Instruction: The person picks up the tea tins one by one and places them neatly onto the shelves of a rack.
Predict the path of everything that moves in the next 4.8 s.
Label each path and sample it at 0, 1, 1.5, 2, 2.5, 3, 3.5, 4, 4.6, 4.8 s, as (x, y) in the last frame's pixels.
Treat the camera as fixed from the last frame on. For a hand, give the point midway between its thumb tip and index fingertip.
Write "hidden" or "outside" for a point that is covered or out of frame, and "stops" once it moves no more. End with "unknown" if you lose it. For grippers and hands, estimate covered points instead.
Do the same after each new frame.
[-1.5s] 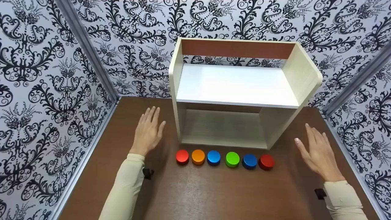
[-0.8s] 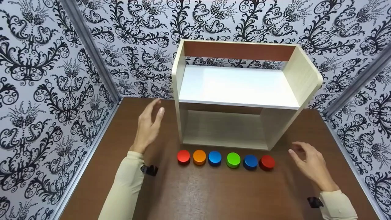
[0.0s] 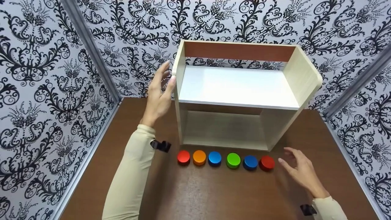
red tea tin: (267, 163) (267, 163) (267, 163) (267, 163) (268, 163) (270, 161) (274, 155) (272, 147) (266, 139) (262, 136)
right hand: (282, 156) (275, 161) (272, 163) (269, 165) (267, 165) (270, 163) (273, 158) (270, 150) (264, 142) (260, 139)

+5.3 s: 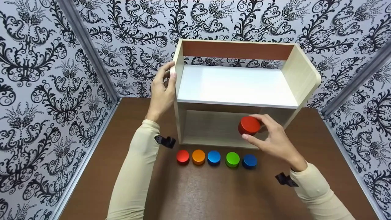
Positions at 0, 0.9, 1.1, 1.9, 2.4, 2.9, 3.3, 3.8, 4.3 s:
red tea tin: (249, 126) (227, 109) (224, 105) (210, 90) (205, 86) (203, 86) stops
right hand: (247, 129) (225, 113) (221, 108) (209, 93) (204, 89) (202, 89) (200, 90) (200, 89) (204, 87)

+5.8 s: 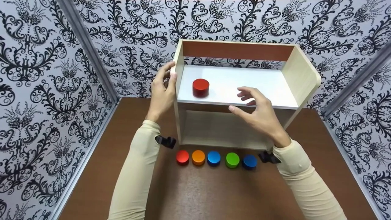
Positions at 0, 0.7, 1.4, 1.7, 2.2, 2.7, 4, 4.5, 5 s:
blue tea tin: (249, 162) (249, 162) (249, 162) (249, 162) (249, 162) (249, 162) (249, 162) (251, 161) (254, 155)
right hand: (234, 100) (244, 117) (251, 133) (252, 138) (253, 146) (251, 155) (248, 164) (249, 162) (252, 156)

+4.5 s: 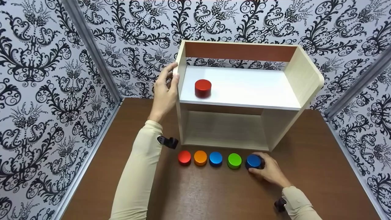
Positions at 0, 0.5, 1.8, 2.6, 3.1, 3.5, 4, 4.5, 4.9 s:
blue tea tin: (253, 162) (256, 155) (252, 140) (243, 126) (241, 112) (242, 102) (238, 93) (237, 90) (237, 90)
right hand: (252, 163) (255, 157) (250, 143) (241, 128) (238, 114) (240, 103) (236, 95) (235, 92) (235, 92)

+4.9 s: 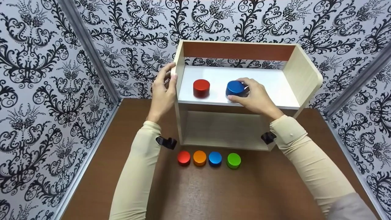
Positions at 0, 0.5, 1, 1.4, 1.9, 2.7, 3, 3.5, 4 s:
right hand: (234, 91) (233, 91) (234, 91) (238, 89) (246, 90) (253, 106) (255, 114) (252, 124) (248, 136)

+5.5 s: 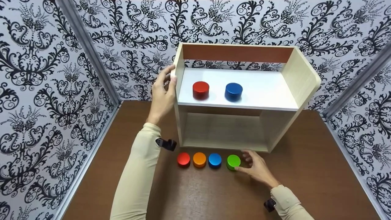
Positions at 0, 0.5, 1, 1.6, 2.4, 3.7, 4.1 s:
green tea tin: (233, 162) (233, 162) (233, 162) (233, 162) (236, 161) (253, 139) (259, 128)
right hand: (239, 161) (238, 164) (234, 163) (232, 164) (234, 162) (250, 141) (256, 130)

